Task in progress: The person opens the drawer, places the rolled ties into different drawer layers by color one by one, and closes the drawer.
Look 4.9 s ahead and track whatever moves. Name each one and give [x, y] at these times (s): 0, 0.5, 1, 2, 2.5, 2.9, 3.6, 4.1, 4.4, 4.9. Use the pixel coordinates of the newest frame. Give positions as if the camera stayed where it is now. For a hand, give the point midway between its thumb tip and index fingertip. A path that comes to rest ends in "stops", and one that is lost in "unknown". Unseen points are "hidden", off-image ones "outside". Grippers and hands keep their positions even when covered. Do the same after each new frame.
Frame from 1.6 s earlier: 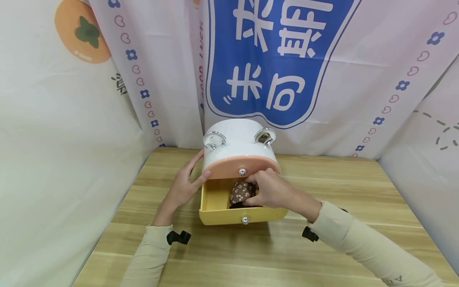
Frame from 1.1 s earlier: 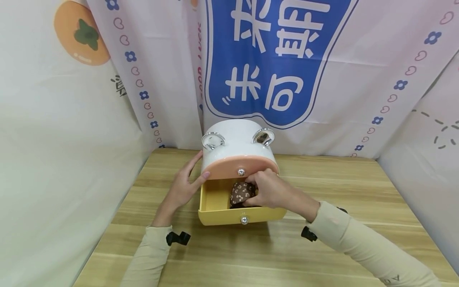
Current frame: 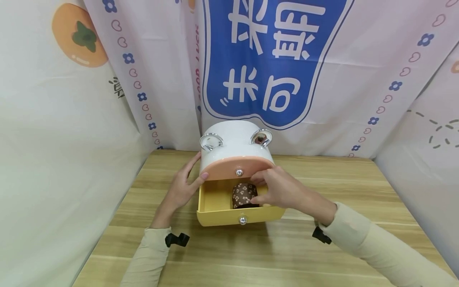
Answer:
brown floral rolled tie: [245, 195] [245, 195] [245, 195] [245, 195] [245, 195] [245, 194] [244, 184] hidden hidden hidden
yellow drawer with silver knob: [241, 206] [241, 206] [241, 206] [241, 206] [241, 206] [241, 204] [240, 196] [239, 189] stops
right hand: [245, 192] [249, 194] [247, 212] [233, 234] [232, 227] [230, 225] [229, 209] [228, 200] [228, 196] [229, 194]

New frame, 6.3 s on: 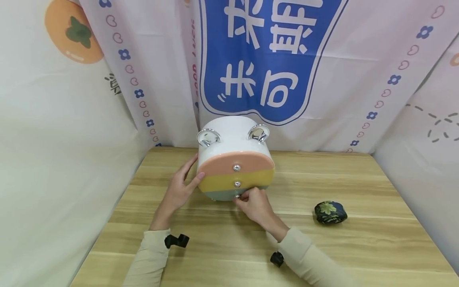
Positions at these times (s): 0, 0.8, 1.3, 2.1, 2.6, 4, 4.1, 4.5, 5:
gray-green drawer with silver knob: [234, 195] [234, 195] [234, 195] [236, 196] [237, 200] [238, 211] stops
right hand: [230, 203] [230, 203] [231, 203] [231, 208] [233, 215] [236, 231] [236, 231] [234, 233] [259, 234]

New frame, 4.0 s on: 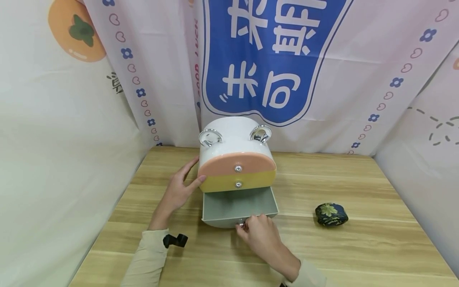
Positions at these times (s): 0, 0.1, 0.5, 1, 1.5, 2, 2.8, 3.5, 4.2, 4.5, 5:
navy rolled tie with yellow-green leaf pattern: [331, 214] [331, 214] [331, 214] [331, 214] [331, 214] [331, 214] [331, 215] [330, 215] [322, 205] [313, 198] [299, 198]
right hand: [237, 231] [237, 232] [235, 234] [260, 235] [299, 212] [322, 209] [326, 214] [325, 214] [317, 203] [309, 197] [294, 196]

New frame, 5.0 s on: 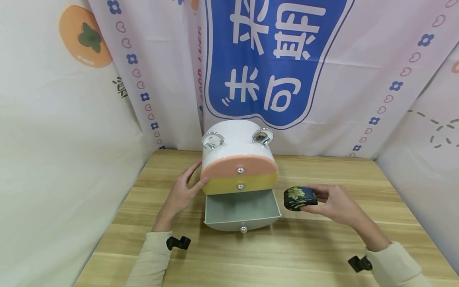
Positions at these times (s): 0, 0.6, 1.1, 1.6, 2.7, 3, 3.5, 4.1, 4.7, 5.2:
navy rolled tie with yellow-green leaf pattern: [301, 199] [284, 198] [267, 200] [250, 202] [240, 206] stops
right hand: [296, 198] [280, 198] [262, 200] [245, 202] [235, 209] [234, 209] [241, 206] [246, 214] [241, 243] [234, 235]

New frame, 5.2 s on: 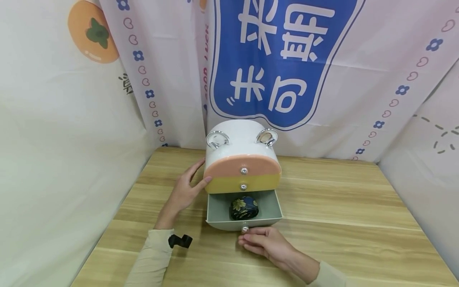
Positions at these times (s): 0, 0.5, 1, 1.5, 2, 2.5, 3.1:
gray-green drawer with silver knob: [244, 216] [244, 215] [244, 211] [243, 204] [242, 200] stops
navy rolled tie with yellow-green leaf pattern: [244, 208] [244, 207] [243, 202] [243, 197] hidden hidden hidden
right hand: [237, 235] [235, 233] [236, 225] [234, 215] [233, 208] stops

